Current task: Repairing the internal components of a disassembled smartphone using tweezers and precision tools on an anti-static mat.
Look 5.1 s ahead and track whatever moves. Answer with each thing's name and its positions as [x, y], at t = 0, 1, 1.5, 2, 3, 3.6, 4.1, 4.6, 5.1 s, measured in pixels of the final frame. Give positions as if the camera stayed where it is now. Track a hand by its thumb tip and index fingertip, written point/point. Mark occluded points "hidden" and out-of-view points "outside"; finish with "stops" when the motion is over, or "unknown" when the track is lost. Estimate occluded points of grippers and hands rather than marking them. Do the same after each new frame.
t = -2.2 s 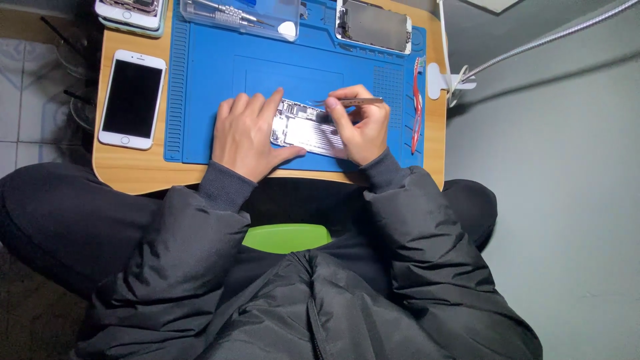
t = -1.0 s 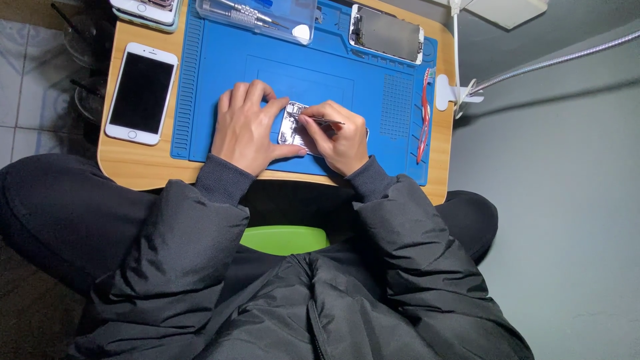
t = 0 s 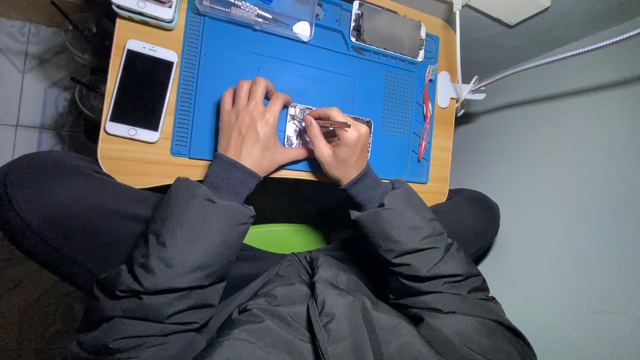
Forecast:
metal tweezers: [327, 123] [321, 126] [322, 125] [321, 126] [324, 126] [352, 131] [364, 129] [354, 135] [353, 137]
left hand: [310, 150]/[285, 107] [308, 145]/[285, 108] [307, 145]/[284, 108] [309, 144]/[285, 107] [308, 147]/[286, 107] [302, 113]/[304, 112] [299, 114]/[300, 111] [305, 119]/[305, 114] [305, 119]/[305, 114]
right hand: [309, 117]/[307, 118] [305, 119]/[302, 118] [304, 119]/[303, 118] [303, 120]/[301, 118] [307, 119]/[303, 118] [326, 121]/[324, 124] [337, 119]/[334, 120] [329, 124]/[328, 126] [328, 126]/[325, 128]

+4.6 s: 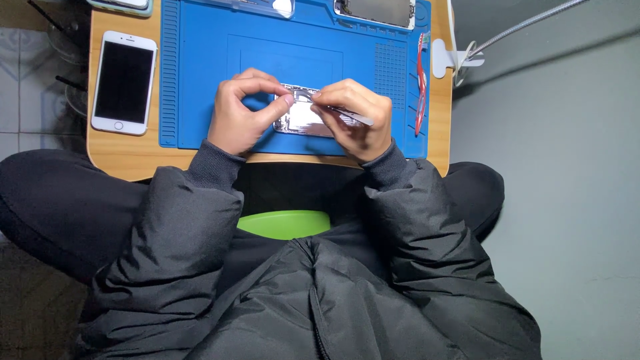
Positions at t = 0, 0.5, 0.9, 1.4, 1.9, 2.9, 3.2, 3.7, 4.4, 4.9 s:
metal tweezers: [340, 111] [339, 113] [339, 113] [339, 113] [338, 112] [339, 108] [339, 108] [322, 96] [311, 101] [312, 100]
left hand: [292, 100]/[291, 95] [291, 100]/[290, 94] [293, 100]/[292, 95] [291, 102]/[290, 99] [289, 103]/[289, 102] [290, 100]/[292, 98] [289, 99]/[291, 97] [294, 127]/[276, 87] stops
right hand: [313, 101]/[311, 103] [312, 104]/[309, 106] [312, 105]/[310, 108] [311, 107]/[310, 109] [311, 106]/[310, 108] [314, 103]/[312, 103] [313, 103]/[311, 103] [300, 93]/[300, 96] [292, 97]/[293, 98] [291, 97]/[291, 98]

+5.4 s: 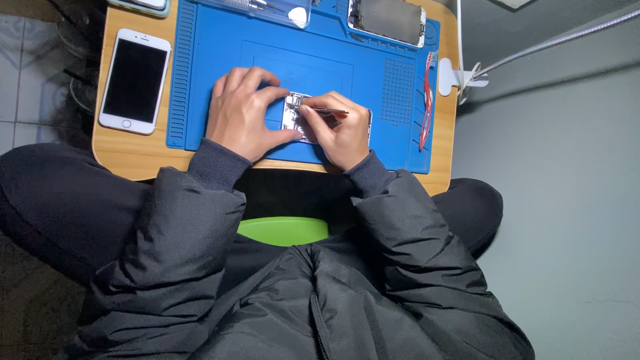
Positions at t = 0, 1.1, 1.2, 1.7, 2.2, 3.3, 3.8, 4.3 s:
opened smartphone chassis: [324, 121] [324, 120] [324, 120] [325, 120] [325, 120] [324, 111] [316, 89] [317, 89]
metal tweezers: [323, 110] [323, 110] [323, 111] [324, 109] [325, 109] [362, 118] [346, 122] [386, 111]
left hand: [302, 132]/[287, 95] [304, 132]/[287, 94] [304, 132]/[287, 94] [304, 132]/[287, 93] [302, 133]/[287, 94] [299, 112]/[279, 59] [294, 109]/[290, 78] [291, 118]/[290, 121]
right hand: [304, 104]/[303, 106] [305, 105]/[303, 105] [305, 105]/[303, 105] [305, 104]/[303, 105] [307, 103]/[305, 105] [343, 146]/[362, 103] [314, 140]/[341, 114] [388, 101]/[381, 97]

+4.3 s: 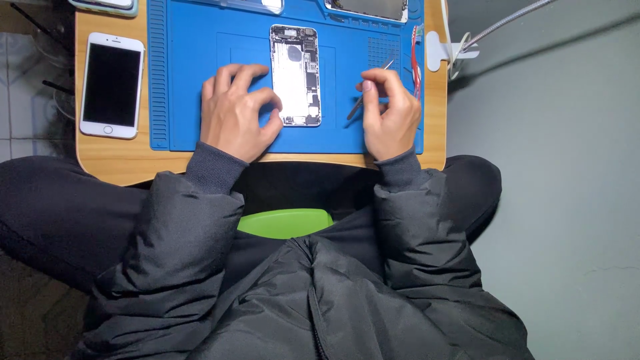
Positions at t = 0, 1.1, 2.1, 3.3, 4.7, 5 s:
opened smartphone chassis: [296, 76] [286, 100] stops
metal tweezers: [368, 92] [396, 56] hidden [393, 63] stops
blue-handled screwdriver: hidden outside outside [318, 23] [307, 31] [303, 33]
left hand: [273, 109]/[273, 112] [275, 106]/[267, 95] [303, 84]/[289, 59] [300, 86]/[294, 60] stops
right hand: [370, 81]/[362, 78] [396, 51]/[400, 34] outside [314, 38]/[323, 8] [302, 42]/[320, 16] [300, 43]/[313, 19]

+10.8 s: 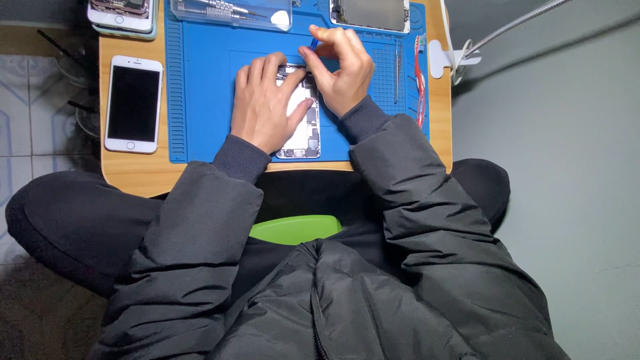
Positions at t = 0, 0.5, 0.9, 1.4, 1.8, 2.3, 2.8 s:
blue-handled screwdriver: [311, 49] [334, 36] [340, 37] outside outside outside outside
left hand: [311, 97]/[301, 71] [316, 105]/[306, 70] [318, 103]/[307, 72] [320, 104]/[305, 78] [310, 106]/[298, 88] [327, 117]/[307, 70] [327, 112]/[309, 65]
right hand: [303, 48]/[312, 31] [330, 33]/[349, 18] [328, 33]/[344, 41] [285, 11]/[289, 7] outside outside [367, 38]/outside

